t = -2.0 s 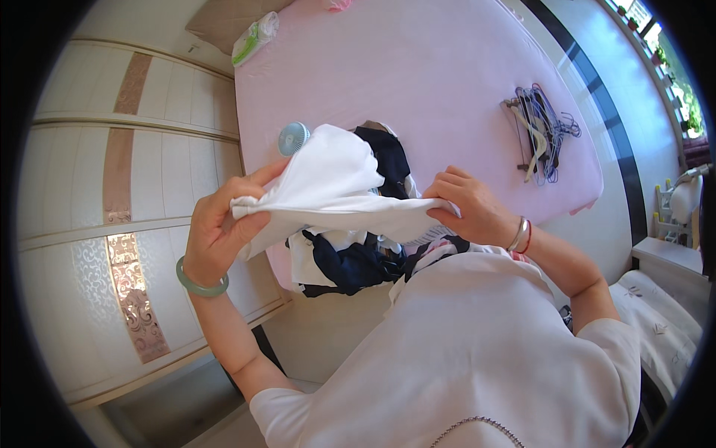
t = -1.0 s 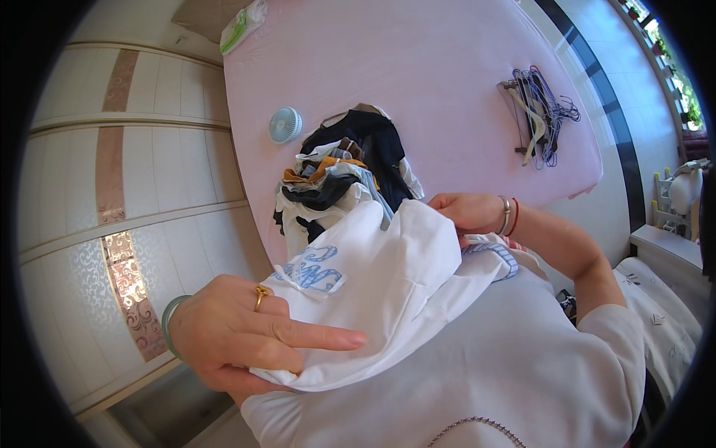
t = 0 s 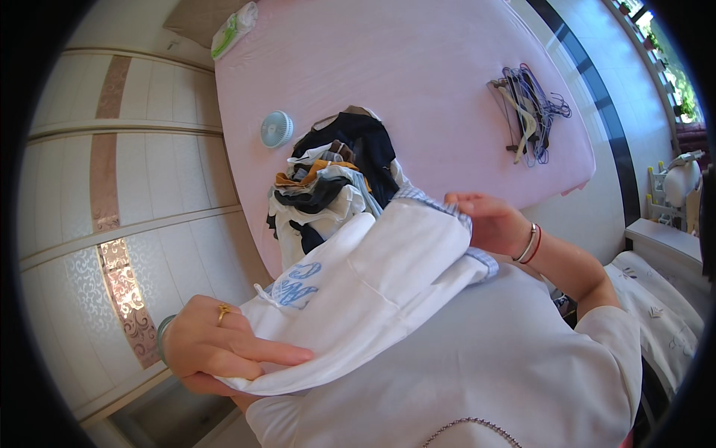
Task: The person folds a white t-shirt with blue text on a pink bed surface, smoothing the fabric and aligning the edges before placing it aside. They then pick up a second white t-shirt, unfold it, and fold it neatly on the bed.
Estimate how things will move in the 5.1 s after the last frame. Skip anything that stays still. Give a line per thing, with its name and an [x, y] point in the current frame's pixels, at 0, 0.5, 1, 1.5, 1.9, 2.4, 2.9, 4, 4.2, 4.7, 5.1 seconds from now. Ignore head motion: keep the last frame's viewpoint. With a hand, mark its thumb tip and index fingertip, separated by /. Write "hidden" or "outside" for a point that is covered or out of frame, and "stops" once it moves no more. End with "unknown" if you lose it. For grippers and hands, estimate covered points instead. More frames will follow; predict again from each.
white t-shirt with blue lettering: [364, 289] [343, 262] [307, 216] [314, 216] [329, 264] [308, 161] [413, 217] [457, 233] [459, 265] [445, 270] [445, 253]
left hand: [256, 380]/[254, 369] [232, 326]/[223, 311] [185, 250]/[191, 233] [202, 301]/[201, 275] [228, 331]/[228, 314] [201, 212]/[195, 203] [349, 314]/[355, 299] [470, 306]/[509, 245] [465, 308]/[500, 259] [440, 214]/[460, 225] [417, 222]/[441, 234]
right hand: [466, 206]/[453, 215] [462, 188]/[455, 180] [433, 219]/[429, 167] [427, 178]/[434, 161] [413, 239]/[373, 169] [431, 87]/[420, 71] [524, 149]/[506, 143] [489, 187]/[477, 189] [458, 225]/[439, 227] [434, 265]/[414, 248] [489, 203]/[456, 218]

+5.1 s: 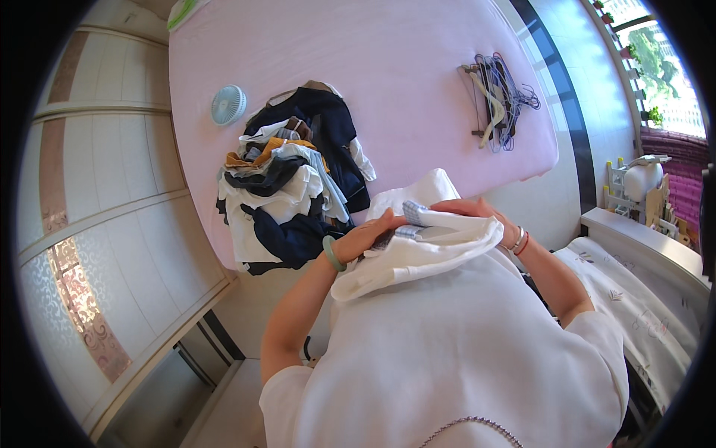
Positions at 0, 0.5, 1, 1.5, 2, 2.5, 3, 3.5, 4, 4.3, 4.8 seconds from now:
white t-shirt with blue lettering: [416, 241] [408, 204] [408, 196] [409, 169] [405, 63] [408, 117] [407, 115] [409, 118] [408, 117] [406, 101] [404, 100]
left hand: [390, 211]/[413, 223] [348, 241]/[365, 228] [355, 213]/[364, 215] [360, 170]/[366, 178] [365, 79]/[366, 78] [384, 161]/[382, 159] [406, 137]/[401, 117] [380, 147]/[390, 132] [383, 142]/[397, 129] [383, 115]/[384, 118] [377, 101]/[374, 104]
right hand: [474, 195]/[434, 208] [461, 214]/[447, 206] [449, 183]/[445, 170] [454, 175]/[444, 129] [451, 68]/[444, 54] [447, 148]/[443, 135] [412, 129]/[408, 108] [456, 135]/[441, 123] [447, 130]/[436, 122] [441, 104]/[442, 99] [435, 91]/[439, 87]

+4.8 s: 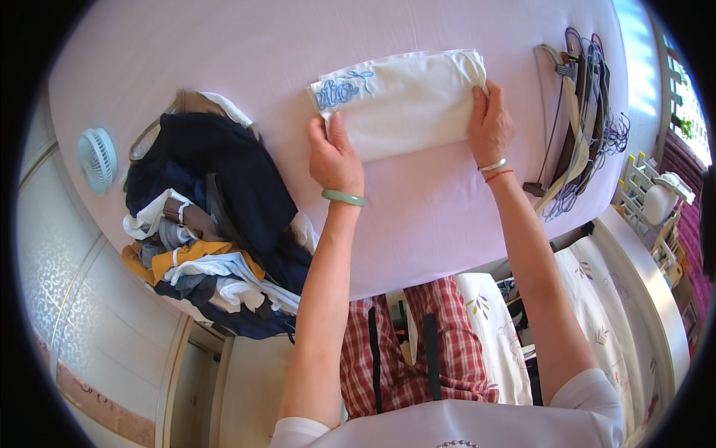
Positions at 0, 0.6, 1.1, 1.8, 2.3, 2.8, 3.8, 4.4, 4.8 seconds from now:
white t-shirt with blue lettering: [399, 105] [397, 102] [404, 105] [374, 98] [245, 30] stops
white t-shirt with small dark lettering: [237, 296] [237, 296] [237, 296] [237, 296] [237, 296] [237, 296] [237, 296] [237, 296] [247, 307]
navy garment with light blue trim: [252, 323] [252, 323] [252, 323] [252, 323] [252, 323] [252, 323] [244, 334] [184, 300] [167, 266]
left hand: [334, 119]/[329, 122] [389, 106]/[371, 69] [344, 120]/[310, 91] [291, 115]/[299, 121] [210, 81]/[189, 75] [242, 298]/[236, 289] [210, 349]/[217, 330] [145, 332]/[144, 312] [216, 318]/[207, 310]
right hand: [475, 91]/[484, 82] [397, 115]/[393, 66] [487, 99]/[495, 68] [469, 85]/[457, 81] outside [235, 257]/[228, 249] [252, 282]/[242, 276] [265, 258]/[271, 247] [256, 302]/[265, 297]

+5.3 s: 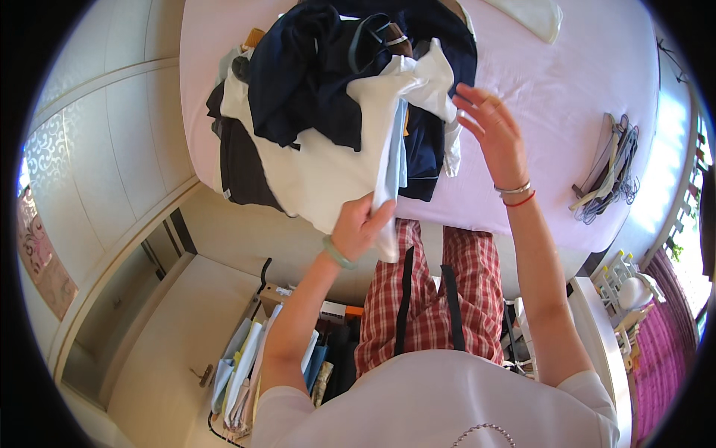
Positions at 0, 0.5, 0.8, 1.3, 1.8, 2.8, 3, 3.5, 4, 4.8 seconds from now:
white t-shirt with small dark lettering: [341, 168] [417, 125] [426, 125] [421, 130] [474, 157] [602, 277] [601, 293] [586, 280] [499, 200] [540, 315]
left hand: [388, 201]/[387, 205] [485, 151]/[482, 135] [462, 195]/[464, 181] [451, 185]/[447, 180] [455, 225]/[438, 178] [603, 281]/[608, 244] [578, 292]/[565, 286] [541, 352]/[563, 310] [415, 122]/[438, 119] [606, 406]/[604, 383]
right hand: [484, 114]/[470, 99] [481, 171]/[463, 166] [496, 162]/[466, 188] [473, 178]/[455, 186] [583, 177]/[572, 170] [588, 311]/[591, 284] [639, 319]/[642, 285] [634, 187]/[618, 207] [558, 294]/[550, 272] [532, 301]/[518, 299]

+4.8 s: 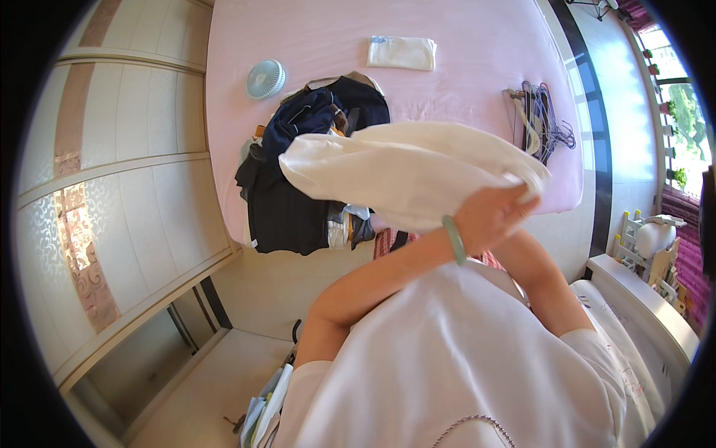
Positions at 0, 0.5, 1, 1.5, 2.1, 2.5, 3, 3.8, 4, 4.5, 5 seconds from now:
white t-shirt with small dark lettering: [414, 170] [413, 164] [452, 186] [393, 165] [424, 204] [410, 188] [401, 208] [388, 189] [391, 176] [356, 196] [314, 196]
left hand: [535, 204]/[525, 200] [461, 208]/[468, 186] [485, 191]/[490, 180] [318, 211]/[326, 208] [395, 163]/[397, 162] [373, 173]/[373, 163] [380, 202]/[367, 172] [308, 175]/[309, 168] [308, 198]/[296, 172] [314, 148]/[326, 130] [156, 130]/[205, 99]
right hand: [409, 169]/[402, 172] [431, 152]/[422, 156] [384, 155]/[379, 159] [467, 142]/[466, 145] [425, 262]/[425, 253] [474, 216]/[478, 196] [404, 178]/[408, 184] [469, 157]/[468, 137] [471, 139]/[474, 117] [355, 197]/[367, 117] [368, 209]/[364, 174]

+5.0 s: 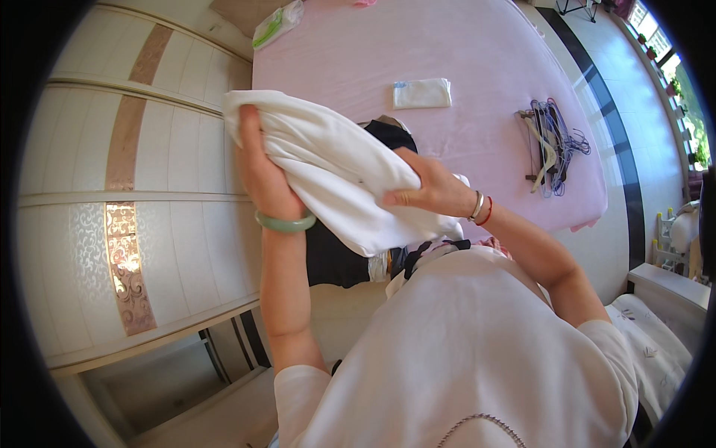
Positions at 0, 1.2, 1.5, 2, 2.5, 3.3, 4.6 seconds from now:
white t-shirt with small dark lettering: [341, 174] [309, 155] [305, 139] [328, 158] [351, 184] [352, 155] [332, 157]
left hand: [241, 109]/[270, 100] [211, 119]/[252, 91] [201, 118]/[239, 87] [222, 121]/[243, 106] [321, 139]/[320, 133] [269, 134]/[272, 136] [214, 151]/[215, 150]
right hand: [387, 194]/[384, 172] [370, 234]/[373, 154] [363, 190]/[355, 177] [422, 222]/[423, 212] [378, 137]/[368, 110] [443, 82]/[438, 71] [404, 50]/[402, 51]

